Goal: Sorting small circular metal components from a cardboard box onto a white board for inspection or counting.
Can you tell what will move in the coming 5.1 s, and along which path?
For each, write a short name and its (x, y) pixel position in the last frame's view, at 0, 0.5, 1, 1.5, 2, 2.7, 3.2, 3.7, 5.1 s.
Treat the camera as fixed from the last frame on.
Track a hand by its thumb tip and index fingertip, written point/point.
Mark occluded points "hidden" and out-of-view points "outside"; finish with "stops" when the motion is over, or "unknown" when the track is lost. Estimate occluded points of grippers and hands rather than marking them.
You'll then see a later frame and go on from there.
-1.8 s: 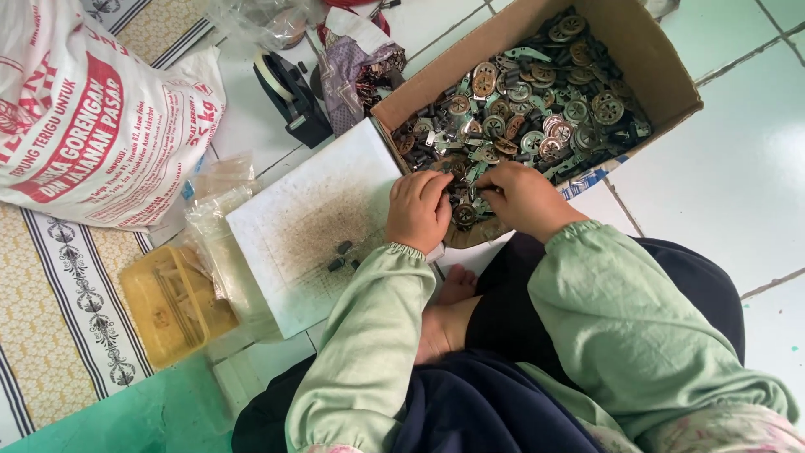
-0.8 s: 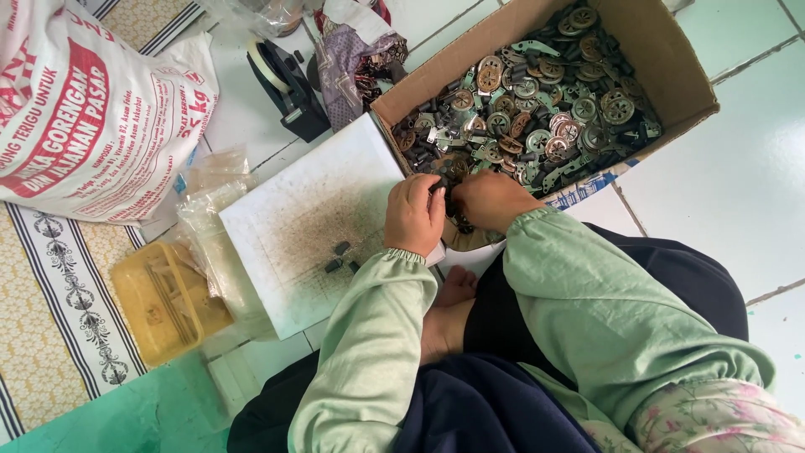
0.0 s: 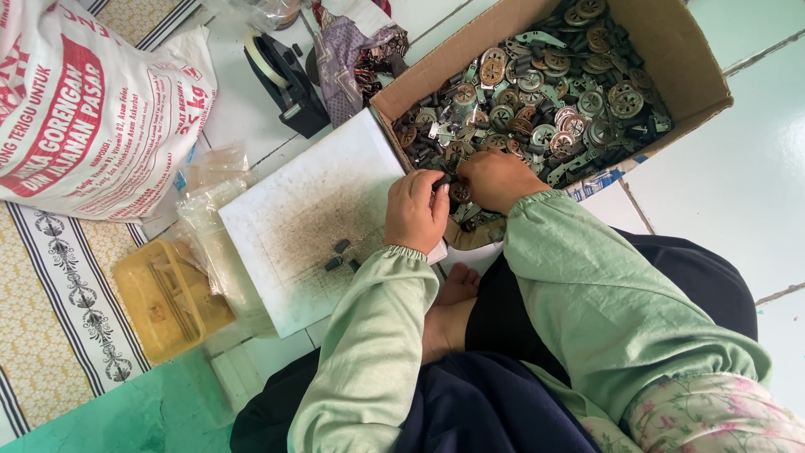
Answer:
right hand: (472, 172)/(464, 176) (487, 154)/(490, 146) (469, 181)/(470, 182) (468, 179)/(472, 171) (468, 183)/(471, 170) (468, 182)/(470, 171) (490, 155)/(487, 144) (461, 170)/(457, 163) (435, 165)/(445, 165)

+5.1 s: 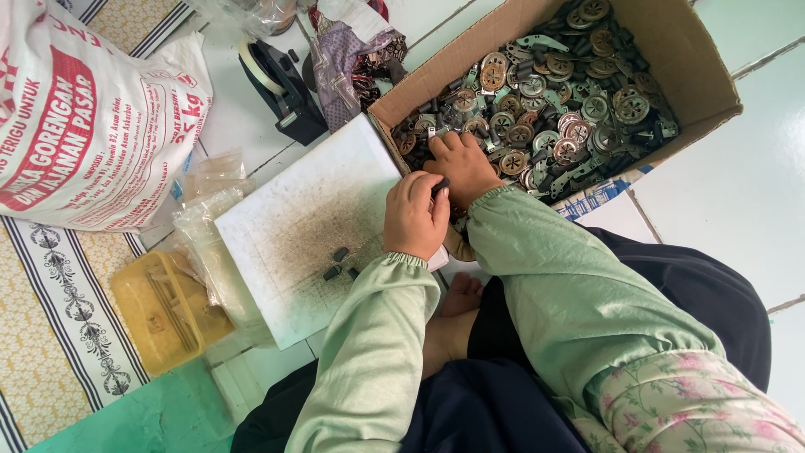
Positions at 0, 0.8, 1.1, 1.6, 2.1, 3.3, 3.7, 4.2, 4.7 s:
small black cylindrical piece: (440, 186) (440, 188) (435, 205) (332, 306) (327, 288) (316, 289) stops
short black cylindrical piece: hidden hidden hidden (360, 278) (344, 282) (332, 271) stops
left hand: (445, 189)/(441, 181) (447, 189)/(441, 180) (445, 205)/(440, 197) (341, 306)/(330, 302) (333, 287)/(324, 280) (470, 211)/(468, 208) (467, 209)/(465, 210) (471, 251)/(465, 248) (439, 278)/(436, 274)
right hand: (432, 169)/(442, 169) (434, 172)/(443, 169) (460, 183)/(461, 179) (369, 276)/(369, 272) (360, 279)/(356, 266) (493, 153)/(492, 138) (484, 151)/(485, 138) (416, 200)/(416, 185) (355, 255)/(352, 245)

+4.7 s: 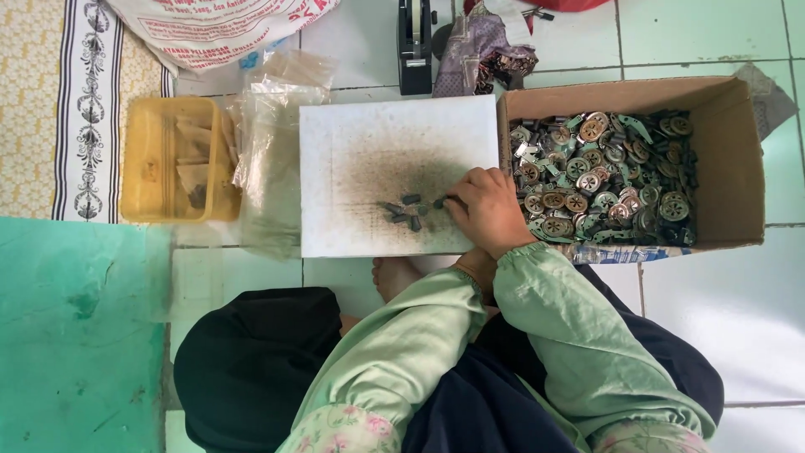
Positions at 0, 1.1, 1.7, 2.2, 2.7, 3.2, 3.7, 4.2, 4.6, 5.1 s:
left hand: (512, 259)/(505, 256) (546, 252)/(546, 248) (544, 251)/(548, 246) (544, 253)/(548, 247) (544, 252)/(549, 246) (546, 253)/(550, 246) (545, 252)/(551, 247) (545, 248)/(548, 246) (545, 251)/(548, 242) (530, 224)/(525, 214)
right hand: (447, 204)/(450, 194) (556, 174)/(550, 168) (540, 184)/(541, 175) (540, 183)/(541, 173) (540, 182)/(542, 171) (541, 182)/(542, 171) (541, 179)/(542, 170) (543, 180)/(543, 171) (604, 186)/(596, 171) (568, 217)/(551, 209)

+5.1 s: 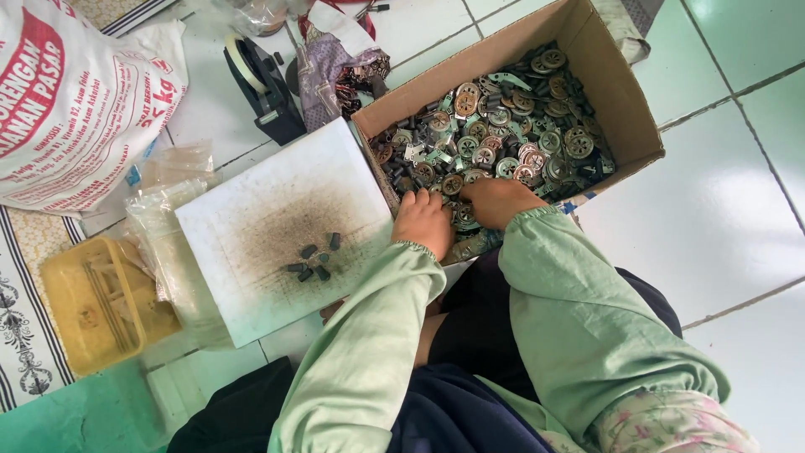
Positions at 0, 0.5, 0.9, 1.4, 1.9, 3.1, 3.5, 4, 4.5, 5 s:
small black cylindrical piece: hidden hidden hidden hidden hidden hidden hidden (449, 214) (345, 263) (313, 245)
left hand: (445, 222)/(441, 213) (441, 220)/(442, 200) (442, 219)/(443, 204) (445, 211)/(448, 199) (349, 304)/(341, 287) (469, 249)/(458, 238) (469, 245)/(456, 239) (449, 235)/(449, 213) (342, 268)/(343, 263) (313, 244)/(312, 235)
right hand: (478, 202)/(463, 198) (483, 172)/(468, 168) (467, 167)/(459, 164) (460, 182)/(461, 169) (348, 278)/(343, 268) (491, 163)/(488, 157) (488, 169)/(480, 168) (459, 211)/(453, 202) (362, 257)/(353, 248) (348, 260)/(338, 249)

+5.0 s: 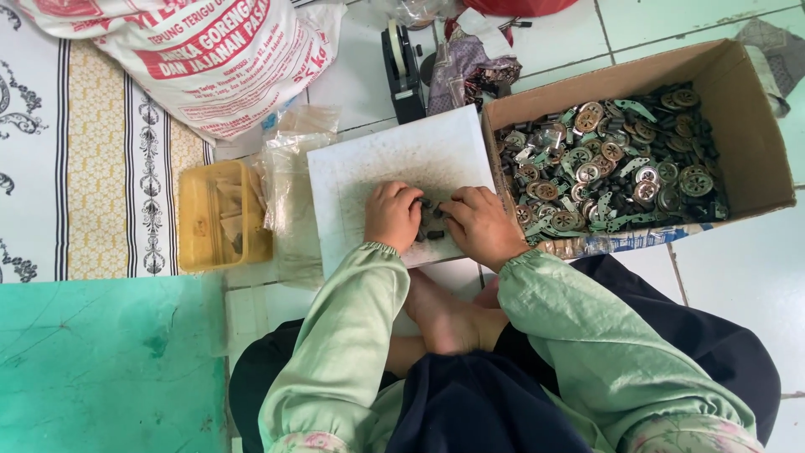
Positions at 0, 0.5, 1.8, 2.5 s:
left hand: (418, 203)/(418, 195) (497, 226)/(501, 216) (529, 247)/(518, 233) (531, 245)/(520, 234)
right hand: (449, 221)/(445, 208) (527, 219)/(523, 209) (595, 188)/(589, 181) (580, 200)/(584, 182)

